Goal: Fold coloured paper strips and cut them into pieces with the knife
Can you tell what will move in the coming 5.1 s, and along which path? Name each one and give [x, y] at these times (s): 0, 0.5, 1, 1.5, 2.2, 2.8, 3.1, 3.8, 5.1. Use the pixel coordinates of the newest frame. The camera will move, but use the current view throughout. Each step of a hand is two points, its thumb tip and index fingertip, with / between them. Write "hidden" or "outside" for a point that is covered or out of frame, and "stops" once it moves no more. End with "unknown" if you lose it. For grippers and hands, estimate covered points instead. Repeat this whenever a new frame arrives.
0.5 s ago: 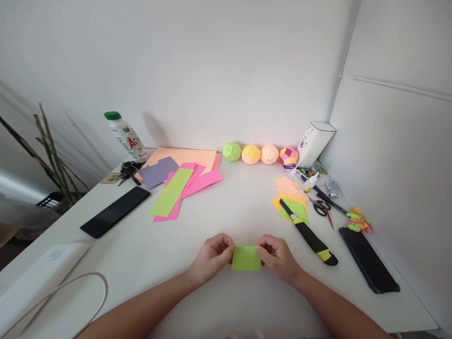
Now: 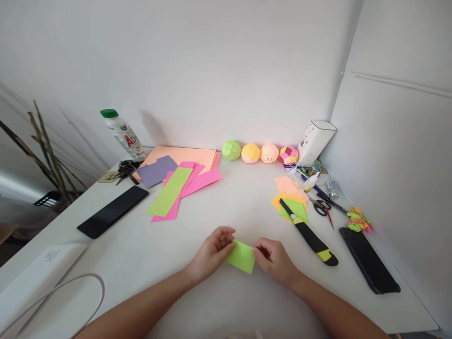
black and yellow utility knife: [309, 234] [309, 234] [304, 232] [293, 270] [290, 270] [289, 269] [288, 270] [288, 270] [286, 287]
left hand: [238, 244]/[235, 235] [232, 244]/[235, 243] [237, 266]/[247, 254] [238, 263]/[248, 252] [238, 258]/[244, 257] [238, 259]/[244, 258] [238, 260]/[244, 257] [237, 259]/[243, 258] [244, 294]/[253, 258]
right hand: [251, 252]/[255, 257] [269, 230]/[263, 230] [301, 235]/[303, 225] [308, 278]/[291, 263] [307, 278]/[286, 264] [307, 277]/[286, 263] [308, 277]/[286, 263] [308, 278]/[285, 264] [304, 301]/[283, 281]

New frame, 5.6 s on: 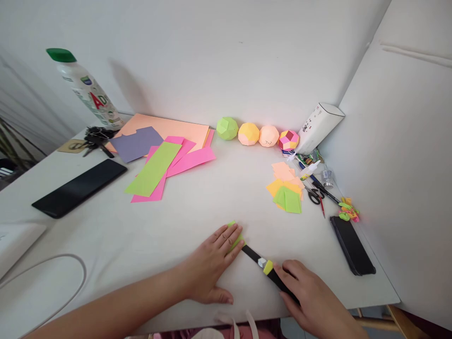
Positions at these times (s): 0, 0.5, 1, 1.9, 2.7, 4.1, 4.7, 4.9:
small folded green paper: [235, 238] [235, 241] [236, 242] [235, 241] [230, 219] stops
black and yellow utility knife: [273, 274] [273, 272] [272, 268] [259, 240] [275, 228] [271, 238] stops
right hand: [290, 291]/[270, 268] [291, 289]/[270, 265] [286, 280]/[267, 259] [268, 249]/[257, 232] [287, 234]/[271, 222] [288, 245]/[268, 234] stops

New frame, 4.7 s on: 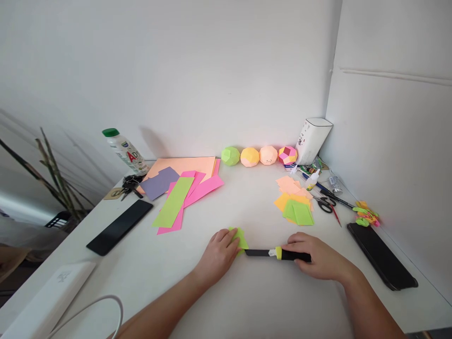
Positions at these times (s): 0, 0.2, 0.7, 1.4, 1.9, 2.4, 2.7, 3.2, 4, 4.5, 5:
black and yellow utility knife: [284, 254] [284, 255] [278, 280] [274, 277] [270, 268] [263, 253] [276, 243] [286, 253] [281, 248] [283, 249] [286, 249]
left hand: [238, 246]/[241, 244] [240, 251]/[243, 243] [235, 252]/[245, 238] [249, 289]/[249, 237] unknown
right hand: [302, 260]/[280, 250] [302, 263]/[279, 253] [295, 298]/[276, 280] [288, 293]/[272, 274] [281, 276]/[269, 262] [270, 261]/[262, 249] [287, 249]/[271, 238] [302, 257]/[279, 250] [296, 253]/[276, 244] [297, 254]/[278, 245] [301, 255]/[281, 245]

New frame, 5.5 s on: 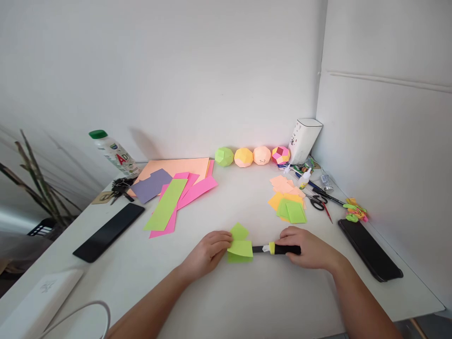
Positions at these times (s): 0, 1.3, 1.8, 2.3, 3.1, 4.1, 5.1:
black and yellow utility knife: [278, 249] [272, 265] [273, 265] [274, 267] [272, 263] [257, 245] [268, 251]
left hand: [225, 247]/[233, 248] [247, 303]/[252, 254] [247, 301]/[243, 249] [249, 308]/[245, 249] unknown
right hand: [292, 254]/[273, 245] [285, 274]/[269, 268] [287, 275]/[269, 266] [289, 276]/[270, 265] [283, 267]/[268, 259] [268, 251]/[257, 241] [279, 257]/[262, 249]

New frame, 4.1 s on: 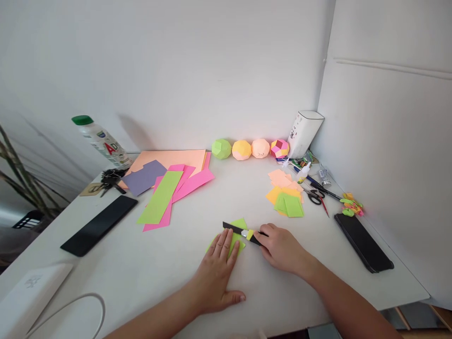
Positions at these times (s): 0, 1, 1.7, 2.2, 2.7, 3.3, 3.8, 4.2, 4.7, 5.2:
small folded green paper: [236, 239] [235, 232] [232, 232] [232, 234] [226, 235] [237, 237] [292, 202] [286, 201] stops
black and yellow utility knife: [256, 238] [266, 245] [267, 248] [278, 238] [274, 236] [277, 238] [277, 238] [276, 237] [290, 226] [314, 231]
long green paper strip: [160, 197] [160, 197] [160, 197] [160, 197] [160, 197] [160, 197] [160, 197] [162, 194] [161, 185] [245, 248]
cut green paper pieces: [239, 226] [231, 227] [275, 200] stops
left hand: [245, 297]/[243, 242] [216, 236]/[232, 221] [228, 218]/[235, 217] [223, 239]/[233, 234] [217, 238]/[217, 234] [224, 238]/[221, 237] [162, 218]/[163, 217] [156, 217]/[164, 213] [155, 205]/[161, 197] [230, 262]/[238, 255]
right hand: [266, 245]/[255, 235] [277, 251]/[260, 243] [279, 255]/[259, 247] [290, 243]/[272, 236] [284, 243]/[269, 234] [246, 233]/[246, 238] [289, 202]/[287, 201] [264, 231]/[260, 216] [292, 224]/[279, 214] [251, 256]/[243, 243]

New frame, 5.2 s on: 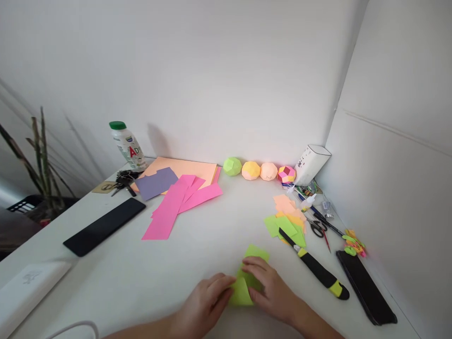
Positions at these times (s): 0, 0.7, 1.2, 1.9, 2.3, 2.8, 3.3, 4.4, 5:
long green paper strip: [247, 276] [230, 279] [244, 289] [219, 324] [244, 273] [230, 297] [232, 286] [222, 279] [222, 279]
left hand: [227, 288]/[236, 281] [221, 269]/[226, 263] [230, 290]/[244, 265] [233, 290]/[240, 295] [224, 280]/[231, 268] [232, 262]/[231, 258] [230, 314]/[237, 306] [229, 313]/[233, 294] [229, 313]/[232, 293]
right hand: [249, 284]/[242, 268] [249, 282]/[252, 287] [257, 270]/[261, 276] [240, 285]/[235, 279] [265, 254]/[266, 262] [242, 288]/[255, 295] [245, 278]/[243, 264] [243, 277]/[236, 272] [244, 277]/[235, 269]

